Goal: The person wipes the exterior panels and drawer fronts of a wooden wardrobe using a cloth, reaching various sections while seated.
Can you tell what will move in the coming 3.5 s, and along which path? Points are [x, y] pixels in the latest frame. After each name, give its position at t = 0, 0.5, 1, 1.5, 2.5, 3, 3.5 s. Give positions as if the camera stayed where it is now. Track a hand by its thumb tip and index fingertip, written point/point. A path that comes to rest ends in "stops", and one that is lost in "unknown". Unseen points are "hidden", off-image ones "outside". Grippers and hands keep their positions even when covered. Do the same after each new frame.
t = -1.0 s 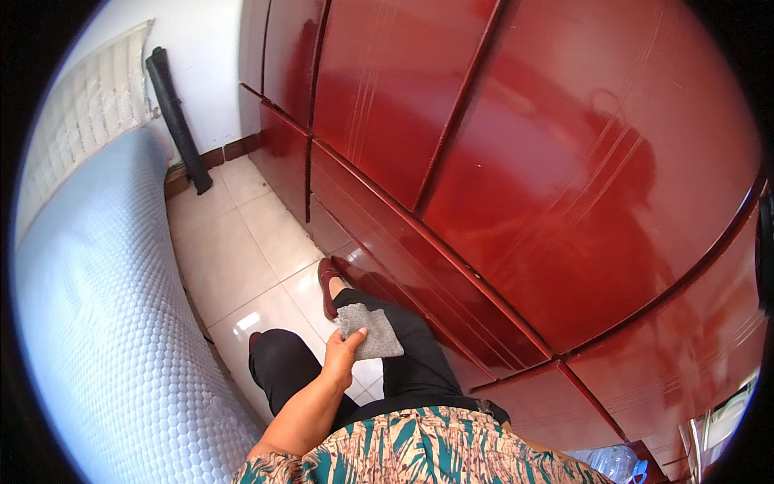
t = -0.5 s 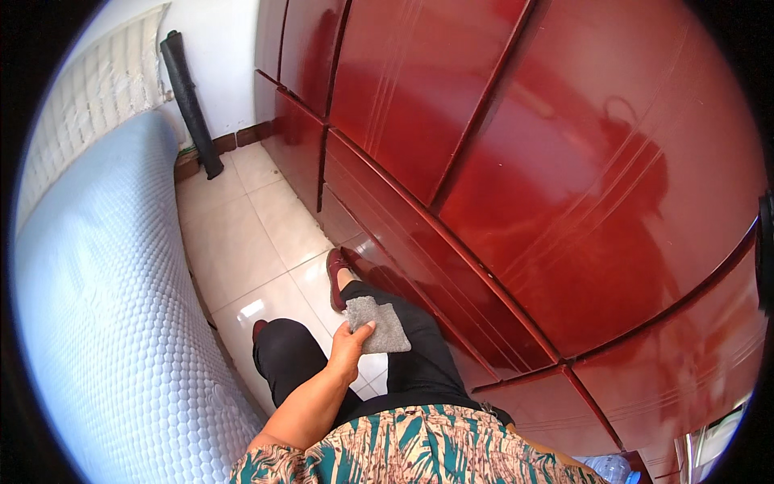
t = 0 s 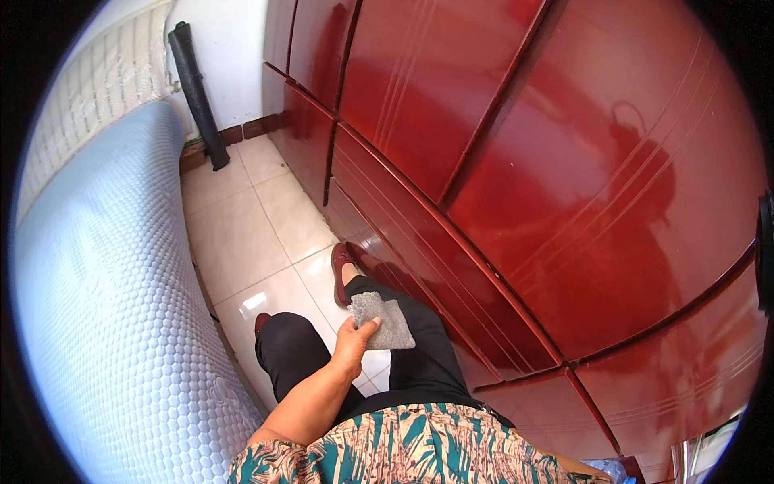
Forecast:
small white rectangular block: hidden [527, 333] [487, 450] hidden hidden hidden hidden
right hand: [500, 432]/[495, 424] [533, 341]/[529, 321] [480, 430]/[446, 416] [528, 435]/[478, 445] outside [490, 483]/[486, 471] [464, 469]/[474, 453]

